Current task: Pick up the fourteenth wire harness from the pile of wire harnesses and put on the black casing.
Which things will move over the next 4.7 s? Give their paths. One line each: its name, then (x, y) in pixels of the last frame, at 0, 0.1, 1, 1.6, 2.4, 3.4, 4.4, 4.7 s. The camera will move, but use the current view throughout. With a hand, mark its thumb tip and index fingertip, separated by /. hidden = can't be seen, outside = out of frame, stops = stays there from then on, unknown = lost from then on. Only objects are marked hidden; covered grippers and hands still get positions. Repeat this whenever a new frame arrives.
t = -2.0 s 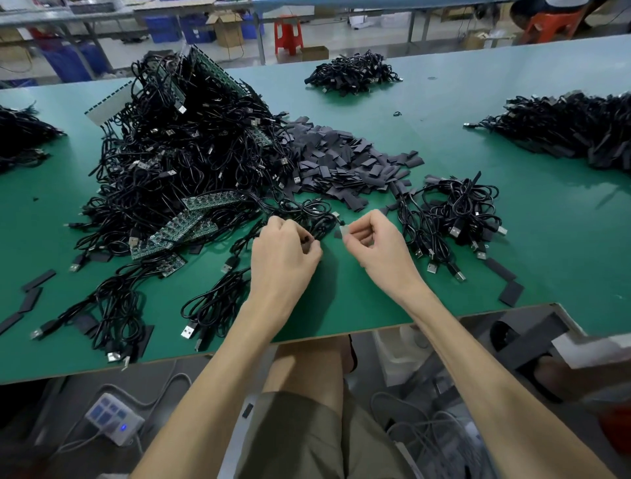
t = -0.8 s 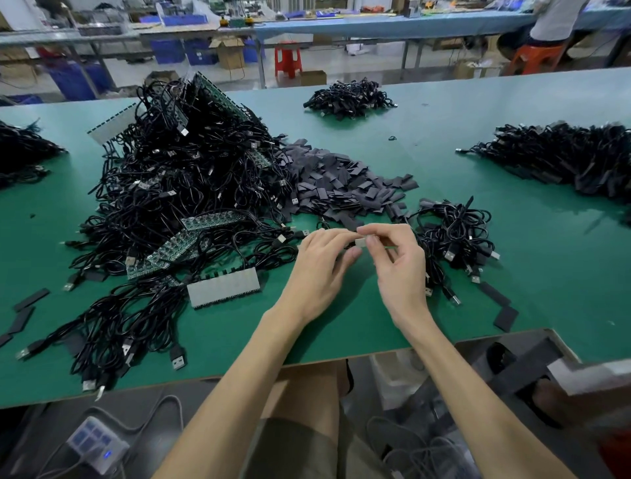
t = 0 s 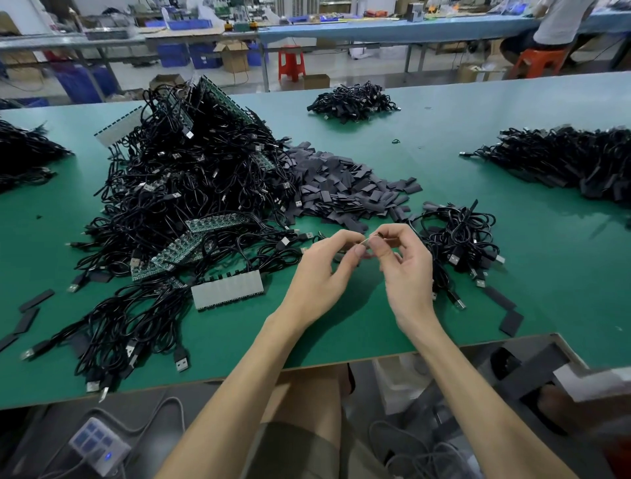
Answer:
black USB wire harness with small circuit board: (363, 243) (364, 243) (361, 251) (355, 283) (356, 294) (354, 289) (354, 285) (353, 284)
left hand: (360, 245)/(365, 246) (356, 241)/(363, 246) (360, 256)/(364, 259) (319, 237)/(324, 239) (342, 255)/(346, 260) (345, 254)/(347, 255) (342, 261)/(349, 248) (343, 259)/(347, 253)
right hand: (371, 236)/(373, 236) (373, 236)/(375, 237) (369, 243)/(355, 246) (387, 246)/(376, 249) (372, 244)/(360, 255) (375, 244)/(358, 248) stops

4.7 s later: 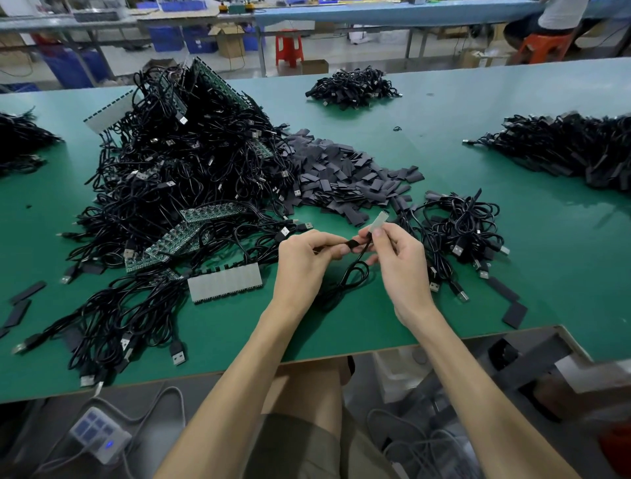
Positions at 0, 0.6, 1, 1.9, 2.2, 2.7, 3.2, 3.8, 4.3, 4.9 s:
black USB wire harness with small circuit board: (353, 275) (350, 274) (350, 272) (357, 275) (358, 289) (359, 304) (359, 305) (362, 303) (359, 296) (361, 295)
flat black casing sleeve: (350, 244) (350, 240) (346, 241) (343, 232) (321, 219) (329, 223) (331, 224) (341, 231) stops
left hand: (343, 249)/(347, 243) (339, 245)/(349, 238) (337, 245)/(343, 239) (342, 238)/(347, 235) (320, 218)/(329, 214) (324, 222)/(336, 216) (329, 225)/(335, 217) (333, 232)/(344, 226) (330, 228)/(335, 222) (335, 228)/(338, 211)
right hand: (377, 229)/(361, 234) (374, 230)/(359, 232) (374, 229)/(359, 231) (382, 228)/(365, 230) (364, 230)/(354, 254) (345, 242)/(345, 270) (344, 242)/(344, 271) (346, 244)/(338, 260) (345, 246)/(342, 252) (349, 244)/(344, 250)

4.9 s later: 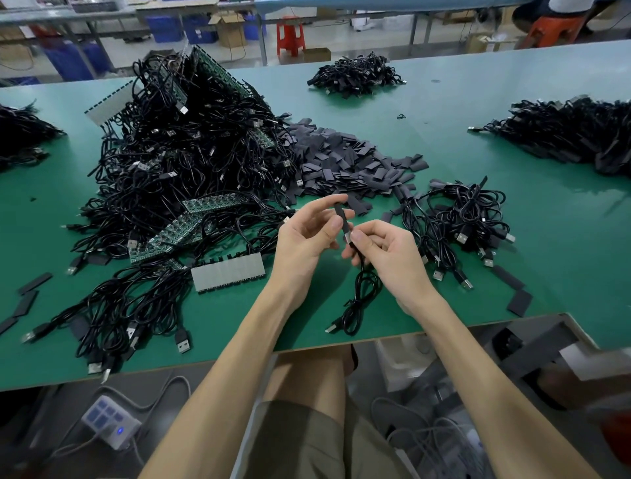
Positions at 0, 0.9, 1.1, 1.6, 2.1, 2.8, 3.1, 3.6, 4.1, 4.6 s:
black USB wire harness with small circuit board: (365, 284) (365, 286) (365, 285) (364, 286) (365, 285) (377, 281) stops
left hand: (339, 218)/(342, 200) (337, 219)/(337, 200) (339, 220)/(337, 202) (339, 220)/(338, 208) (338, 224)/(341, 222) (346, 225)/(349, 220) (334, 220)/(348, 222) (339, 223)/(348, 227) (344, 227)/(352, 228) (349, 228)/(358, 227)
right hand: (353, 233)/(348, 240) (352, 236)/(347, 244) (352, 235)/(347, 245) (349, 235)/(345, 246) (352, 234)/(346, 244) (354, 227)/(342, 249) (347, 240)/(335, 252) stops

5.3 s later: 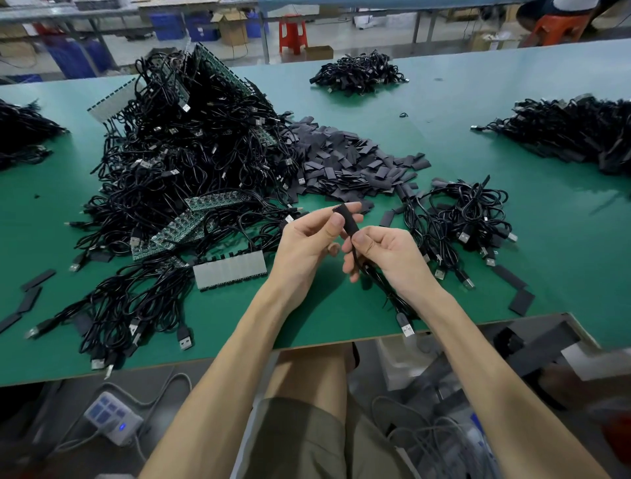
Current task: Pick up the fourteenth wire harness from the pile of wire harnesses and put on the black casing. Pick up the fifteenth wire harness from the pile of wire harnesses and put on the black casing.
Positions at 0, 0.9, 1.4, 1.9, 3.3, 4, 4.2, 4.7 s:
black USB wire harness with small circuit board: (377, 277) (372, 277) (371, 265) (380, 206) hidden hidden hidden hidden
flat black casing sleeve: (347, 219) (342, 221) (358, 193) (362, 132) hidden hidden hidden hidden
black USB wire harness with small circuit board: hidden hidden hidden hidden (311, 228) (334, 227) (334, 229) (316, 231)
circuit board panel with attached black cables: (230, 270) (230, 270) (230, 270) (230, 270) (287, 265) (320, 264) (321, 266) (223, 279)
left hand: (344, 216)/(354, 210) (339, 214)/(349, 217) (346, 223)/(354, 224) (363, 163)/(372, 172) (298, 260)/(294, 244) (333, 251)/(329, 246) (335, 250)/(330, 244) (280, 247)/(284, 238)
right hand: (354, 232)/(343, 250) (346, 238)/(339, 253) (352, 231)/(348, 240) (362, 227)/(348, 244) (335, 246)/(334, 247) (335, 259)/(342, 259) (336, 257)/(344, 259) (351, 233)/(358, 237)

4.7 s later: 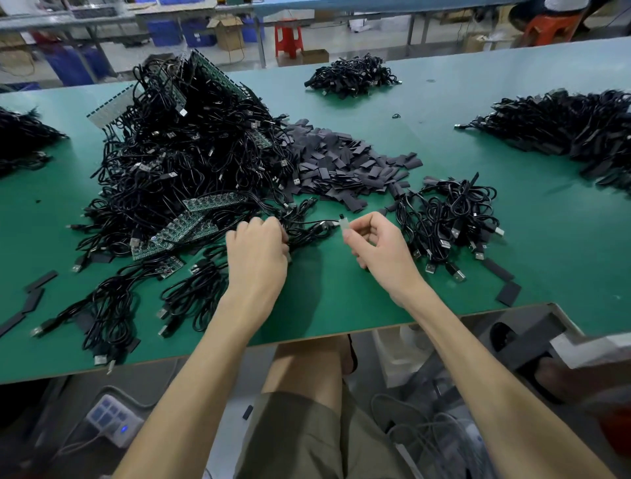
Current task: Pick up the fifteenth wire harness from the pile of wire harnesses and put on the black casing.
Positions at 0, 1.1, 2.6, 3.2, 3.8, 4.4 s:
black USB wire harness with small circuit board: (311, 229) (362, 209) (341, 286) (358, 294) (358, 297) (364, 296)
flat black casing sleeve: hidden hidden hidden (355, 210) (352, 223) (341, 223)
circuit board panel with attached black cables: (222, 277) (226, 260) stops
left hand: (277, 245)/(280, 236) (344, 222)/(346, 200) (358, 236)/(358, 250) (348, 209)/(353, 202) (345, 230)/(354, 229) (339, 234)/(340, 232)
right hand: (345, 230)/(352, 234) (400, 202)/(392, 201) (369, 226)/(358, 211) (379, 218)/(363, 206) (364, 219)/(355, 219) (362, 220)/(350, 207)

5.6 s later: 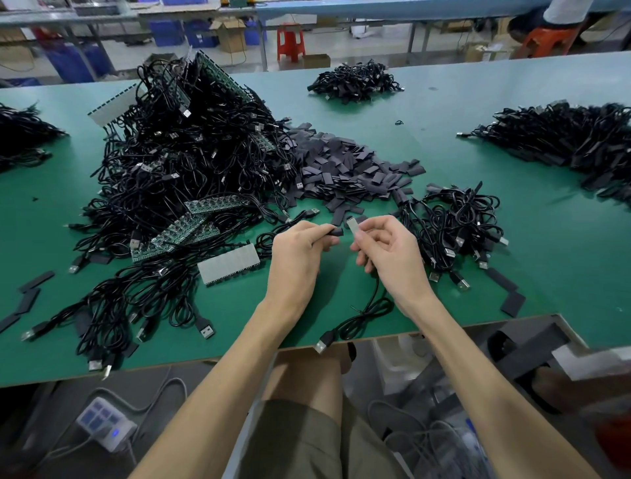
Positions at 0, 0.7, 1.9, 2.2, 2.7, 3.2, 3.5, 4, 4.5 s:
flat black casing sleeve: (335, 231) (334, 232) (345, 241) (341, 241) (348, 245) (345, 241) stops
left hand: (321, 236)/(331, 232) (325, 236)/(334, 233) (334, 245)/(343, 231) (332, 241)/(338, 240) (333, 245)/(338, 246) (329, 243)/(339, 239) (332, 244)/(344, 234) (329, 236)/(334, 226) (329, 235)/(333, 228)
right hand: (357, 233)/(360, 231) (358, 231)/(355, 237) (355, 233)/(357, 236) (357, 231)/(355, 240) (354, 234)/(358, 243) (356, 235)/(353, 242) (355, 237)/(354, 244) (363, 232)/(361, 237) (360, 235)/(358, 239)

